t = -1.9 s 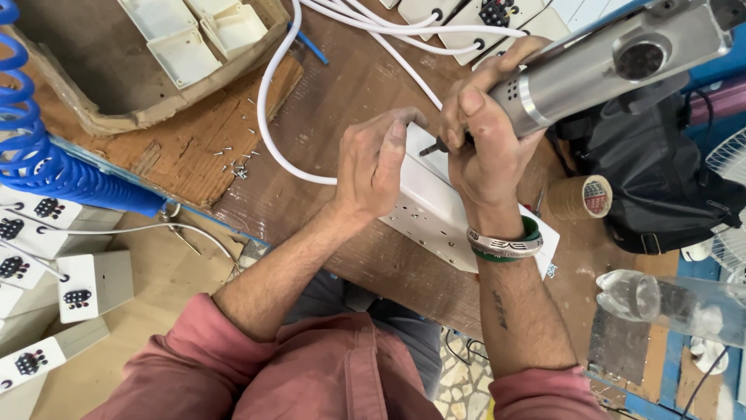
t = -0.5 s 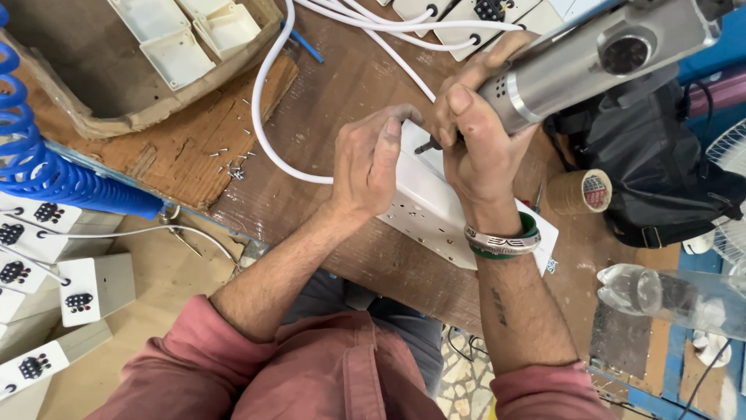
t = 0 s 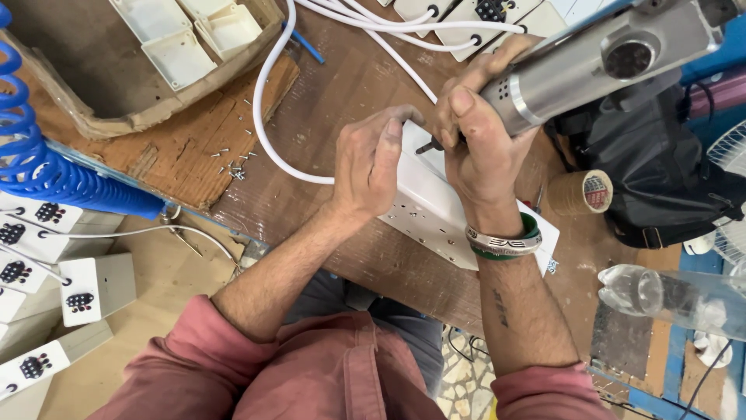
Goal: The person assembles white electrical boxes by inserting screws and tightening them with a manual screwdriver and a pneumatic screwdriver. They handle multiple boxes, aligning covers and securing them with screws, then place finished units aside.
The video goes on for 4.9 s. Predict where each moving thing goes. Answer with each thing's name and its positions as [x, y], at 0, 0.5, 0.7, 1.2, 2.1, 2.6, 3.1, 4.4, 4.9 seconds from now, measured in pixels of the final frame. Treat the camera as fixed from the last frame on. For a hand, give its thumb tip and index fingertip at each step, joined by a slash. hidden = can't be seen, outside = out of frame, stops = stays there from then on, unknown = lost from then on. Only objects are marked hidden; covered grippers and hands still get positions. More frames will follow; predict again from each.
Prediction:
white electrical box with cable: [446, 205] [448, 206] [452, 207] [477, 220] [427, 281] [430, 307] [342, 314] outside outside
silver pneumatic screwdriver: [571, 75] [567, 72] [556, 73] [692, 314] [607, 342] stops
left hand: [396, 125]/[421, 123] [397, 125]/[424, 122] [396, 127]/[423, 123] [401, 142]/[418, 128] [350, 253]/[349, 230] [357, 316]/[359, 218] [76, 16]/[153, 76] outside outside
right hand: [455, 97]/[495, 65] [452, 94]/[498, 66] [450, 90]/[497, 32] [646, 307]/[674, 308] [513, 325]/[470, 310] [447, 371]/[468, 326] [400, 330]/[375, 305] [229, 285]/[216, 268] [232, 264]/[230, 252]

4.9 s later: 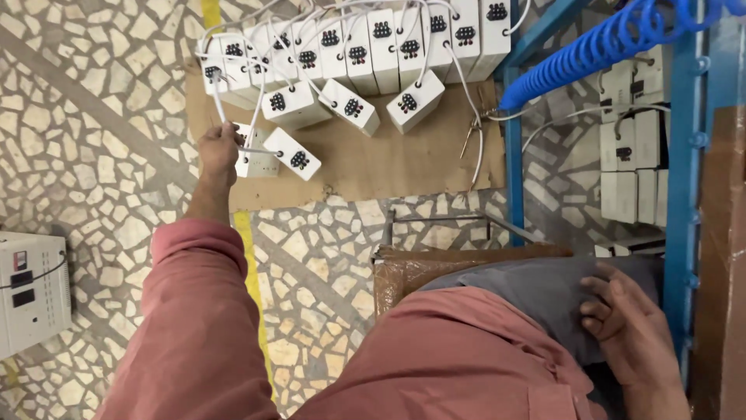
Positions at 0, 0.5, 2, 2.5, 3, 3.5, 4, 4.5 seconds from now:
left hand: [227, 125]/[237, 129] [211, 111]/[223, 111] outside outside outside unknown
right hand: [618, 284]/[600, 267] [625, 294]/[609, 280] outside unknown

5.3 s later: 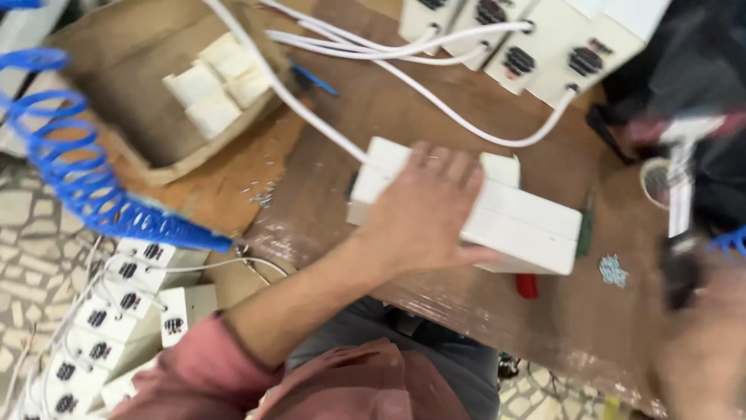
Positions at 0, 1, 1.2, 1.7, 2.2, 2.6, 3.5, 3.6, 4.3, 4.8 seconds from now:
white electrical box with cable: [464, 210] [450, 211] [468, 223] [490, 231] [489, 228] [507, 233] [504, 227] [503, 226] [508, 228] [501, 227]
red-headed mallet with black grip: [681, 222] [528, 11] [730, 209] [566, 388] [544, 336] [598, 346] [612, 363] stops
left hand: [503, 254]/[471, 166] [506, 260]/[474, 180] [521, 269]/[481, 192] [537, 285]/[526, 199] [535, 280]/[517, 196] [536, 282]/[526, 202] [540, 281]/[525, 198] [543, 281]/[523, 197] [546, 284]/[527, 200] [532, 281]/[520, 200]
right hand: [656, 286]/[678, 248] [628, 64]/outside [645, 288]/[655, 264] [513, 372]/[511, 368] [502, 346]/[492, 376] [575, 357]/[588, 354] [645, 300]/[638, 293] [659, 304]/[650, 294] [617, 413]/[605, 417] [633, 311]/[632, 298]

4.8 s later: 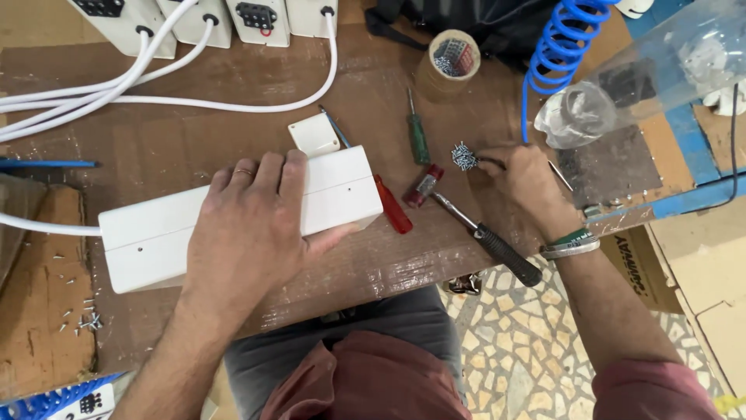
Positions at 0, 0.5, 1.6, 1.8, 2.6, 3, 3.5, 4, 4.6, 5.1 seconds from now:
silver pneumatic screwdriver: [538, 198] [538, 198] [538, 198] [538, 198] [538, 198] [538, 198] [538, 198] [551, 185] [415, 183] [446, 170]
small silver screw: hidden [458, 152] [359, 179] [357, 180] [351, 184] [350, 183] [346, 177] stops
right hand: [487, 168]/[481, 156] [462, 164]/[459, 149] [380, 193]/[359, 177] [382, 189]/[374, 176] [364, 193]/[356, 183] [357, 198]/[346, 186] [372, 196]/[360, 154] [540, 197]/[572, 176] [452, 184]/[467, 180] [440, 186]/[437, 162]

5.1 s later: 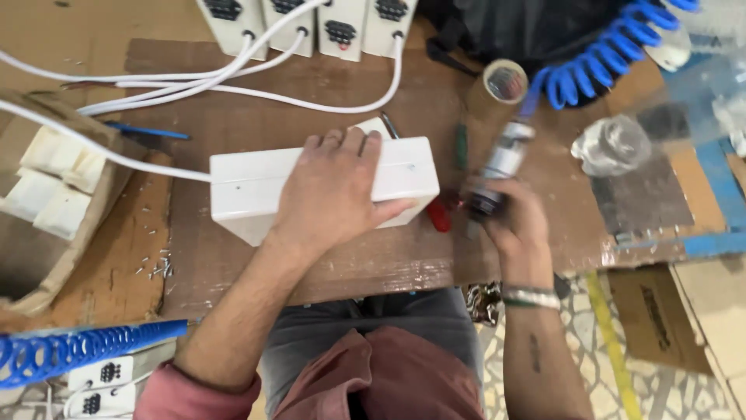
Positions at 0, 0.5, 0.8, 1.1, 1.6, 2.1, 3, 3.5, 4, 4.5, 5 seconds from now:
white electrical box with cable: [324, 187] [309, 183] [308, 182] [308, 184] [311, 187] [314, 189] stops
silver pneumatic screwdriver: [499, 171] [533, 70] [436, 57] [433, 63] [394, 82] [419, 78] [418, 92] [427, 91] stops
left hand: [416, 199]/[366, 138] [395, 202]/[392, 162] [395, 203]/[393, 164] [393, 201]/[390, 165] [394, 200]/[389, 162] [397, 209]/[397, 161] stops
right hand: [491, 186]/[488, 166] [492, 56]/[485, 34] [374, 70]/[375, 41] [376, 80]/[373, 51] [357, 153]/[338, 119] [371, 130]/[363, 99] [369, 147]/[361, 109] [369, 146]/[380, 110] [366, 149]/[373, 104] [367, 137]/[370, 94] [367, 137]/[383, 93]

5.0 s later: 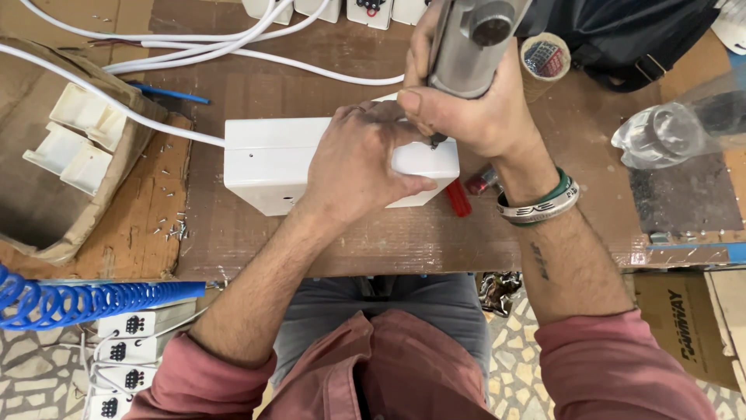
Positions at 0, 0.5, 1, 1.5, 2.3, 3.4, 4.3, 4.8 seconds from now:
white electrical box with cable: [340, 166] [329, 165] [329, 160] [288, 170] [198, 196] [207, 195] [205, 193] [247, 172]
silver pneumatic screwdriver: [466, 52] [602, 138] [598, 184] [598, 184] hidden hidden hidden hidden
left hand: [426, 187]/[424, 138] [423, 189]/[424, 151] [419, 190]/[417, 146] [154, 142]/[206, 112] [106, 152]/[138, 133] [122, 148]/[142, 132] [121, 151]/[145, 131] [150, 158]/[172, 129]
right hand: [398, 104]/[417, 55] [578, 155]/[619, 141] [552, 180]/[549, 173] [578, 157]/[574, 152] [202, 168]/[183, 164] [202, 165]/[181, 159] [206, 166]/[188, 162] [194, 169]/[173, 165]

